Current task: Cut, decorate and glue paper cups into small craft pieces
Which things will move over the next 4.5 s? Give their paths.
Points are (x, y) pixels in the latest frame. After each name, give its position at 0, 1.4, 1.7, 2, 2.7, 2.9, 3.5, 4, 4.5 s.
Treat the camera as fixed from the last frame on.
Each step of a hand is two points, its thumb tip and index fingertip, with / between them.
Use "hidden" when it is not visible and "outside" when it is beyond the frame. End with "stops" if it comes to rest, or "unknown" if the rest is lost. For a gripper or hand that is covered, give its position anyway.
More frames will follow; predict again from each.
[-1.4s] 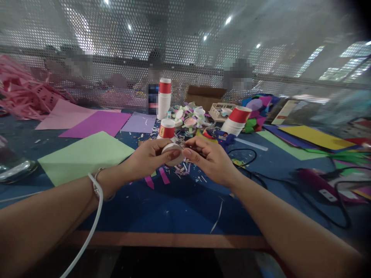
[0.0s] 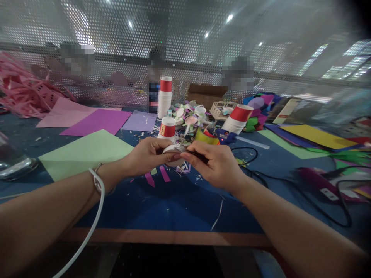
wider white paper cup base: (172, 151) (171, 149) (171, 151) (170, 151) (174, 148) (174, 146) (175, 152) (174, 153) (174, 165)
small dark thread snips: (194, 154) (193, 151) (192, 152) (193, 154) (189, 139) (191, 144) (192, 145) (192, 150) (192, 158)
left hand: (181, 157)/(178, 161) (180, 156)/(179, 155) (178, 158)/(177, 160) (178, 159)/(178, 158) (179, 150)/(173, 142) (178, 148)/(172, 141) (181, 155)/(176, 144) (179, 159)/(178, 155) (173, 168)/(180, 159)
right hand: (182, 157)/(190, 162) (180, 154)/(187, 156) (180, 154)/(186, 159) (180, 156)/(187, 161) (185, 143)/(188, 150) (180, 152)/(186, 151) (180, 152)/(183, 150) (178, 160)/(183, 157) (179, 168)/(180, 163)

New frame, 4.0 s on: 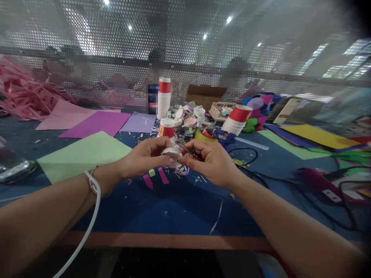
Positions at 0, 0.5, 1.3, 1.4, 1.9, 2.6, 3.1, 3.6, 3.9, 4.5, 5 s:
wider white paper cup base: (172, 154) (171, 167) (169, 140) (171, 141) (172, 141) (172, 142) (171, 140) (171, 142) (170, 141) (173, 144) (162, 145)
small dark thread snips: (190, 152) (190, 159) (185, 150) (184, 150) (184, 151) (184, 150) (184, 150) (185, 145) (186, 145) (186, 147) (185, 149)
left hand: (177, 161)/(176, 157) (171, 170)/(178, 161) (173, 152)/(164, 150) (173, 153)/(163, 152) (174, 153)/(164, 151) (173, 152)/(163, 152) (170, 149)/(162, 150) (170, 150)/(163, 153) (168, 149)/(163, 152) (169, 152)/(165, 155) (167, 150)/(163, 146)
right hand: (176, 161)/(181, 159) (177, 170)/(178, 165) (178, 155)/(182, 160) (178, 155)/(184, 162) (178, 154)/(187, 164) (178, 155)/(194, 165) (176, 156)/(189, 165) (180, 149)/(194, 163) (180, 150)/(193, 162) (181, 151)/(197, 164) (178, 153)/(193, 163)

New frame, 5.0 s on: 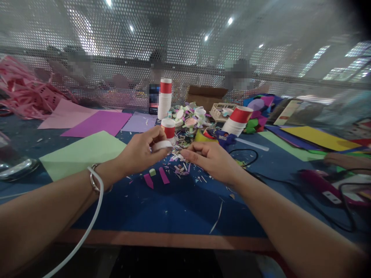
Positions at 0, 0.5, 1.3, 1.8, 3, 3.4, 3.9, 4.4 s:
wider white paper cup base: (163, 145) (169, 158) (171, 160) (169, 151) stops
small dark thread snips: (185, 149) (187, 154) (187, 154) (189, 151) (192, 156) (191, 154) (191, 153) (190, 151)
left hand: (168, 150)/(164, 145) (178, 164)/(177, 163) (179, 167)/(180, 165) (178, 156)/(177, 156) (178, 158)/(178, 159) (180, 157)/(177, 160) (180, 155)/(179, 156) (180, 155)/(178, 159)
right hand: (179, 153)/(193, 163) (176, 161)/(182, 162) (179, 167)/(187, 165) (180, 156)/(184, 157) (180, 159)/(189, 163) (179, 158)/(189, 163) (179, 155)/(189, 163) (178, 154)/(188, 163)

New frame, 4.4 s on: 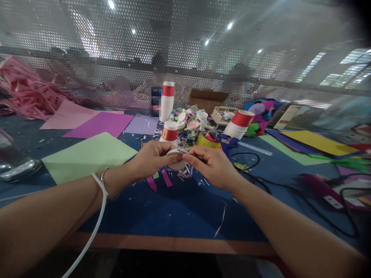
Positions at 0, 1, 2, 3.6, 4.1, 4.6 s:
wider white paper cup base: (175, 153) (177, 157) (173, 168) stops
small dark thread snips: (194, 154) (197, 146) (195, 147) (197, 148) (194, 151) (191, 160)
left hand: (184, 158)/(182, 162) (185, 159)/(185, 155) (177, 162)/(177, 161) unknown
right hand: (182, 157)/(191, 166) (190, 143)/(194, 156) (187, 147)/(193, 154) (186, 148)/(193, 154) (184, 153)/(191, 157) (186, 164)/(191, 163)

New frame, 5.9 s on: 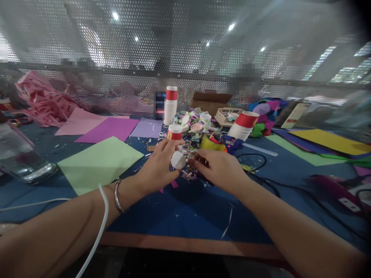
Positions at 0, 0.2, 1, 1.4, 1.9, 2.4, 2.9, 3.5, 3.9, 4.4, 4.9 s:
wider white paper cup base: (178, 160) (183, 161) (182, 177) stops
smaller white paper cup base: (178, 161) (180, 161) (164, 161) (163, 161) (161, 161) (160, 161) (160, 161) hidden hidden hidden hidden
small dark thread snips: (198, 158) (197, 158) (188, 166) (190, 165) (191, 162) (198, 163) (199, 162) hidden hidden hidden hidden
brown corrugated cardboard strip: (151, 148) (151, 148) (151, 148) (151, 148) (151, 148) (155, 144) (159, 142) (183, 160) (185, 168) stops
left hand: (177, 167)/(186, 144) (180, 168)/(190, 144) (171, 159)/(170, 147) (181, 174)/(179, 176) (181, 169)/(182, 173) unknown
right hand: (190, 160)/(198, 164) (189, 160)/(193, 167) (190, 173)/(198, 180) (191, 169)/(201, 176) (192, 164)/(203, 172) (194, 164)/(202, 172) (193, 162)/(199, 169) (186, 163)/(185, 165) (186, 163)/(187, 168) (182, 169)/(189, 177) (186, 167)/(190, 178)

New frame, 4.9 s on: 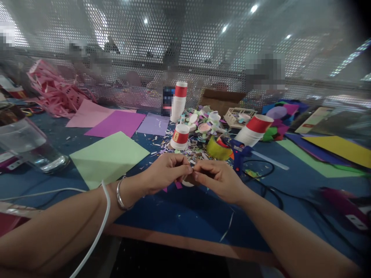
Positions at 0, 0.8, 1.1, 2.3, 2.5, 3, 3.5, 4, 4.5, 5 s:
small dark thread snips: hidden hidden hidden hidden hidden hidden (205, 176) (208, 173) (202, 165) hidden
brown corrugated cardboard strip: (191, 176) (192, 175) (192, 179) (199, 178) (199, 175) (197, 175) (196, 176) (198, 171) (199, 165) (192, 167)
left hand: (196, 169)/(187, 174) (197, 170)/(191, 175) (194, 179)/(188, 180) (195, 178)/(191, 177) (196, 174)/(192, 175) (193, 180)/(189, 175) (190, 178)/(187, 174) (193, 169)/(187, 168) (184, 156)/(179, 158) (193, 168)/(189, 166)
right hand: (192, 173)/(195, 183) (194, 171)/(198, 180) (192, 178)/(195, 183) (194, 179)/(198, 186) (196, 176)/(199, 184) (193, 177)/(198, 183) (193, 179)/(203, 188) (195, 171)/(199, 179) (193, 167)/(197, 173) (188, 169)/(192, 178)

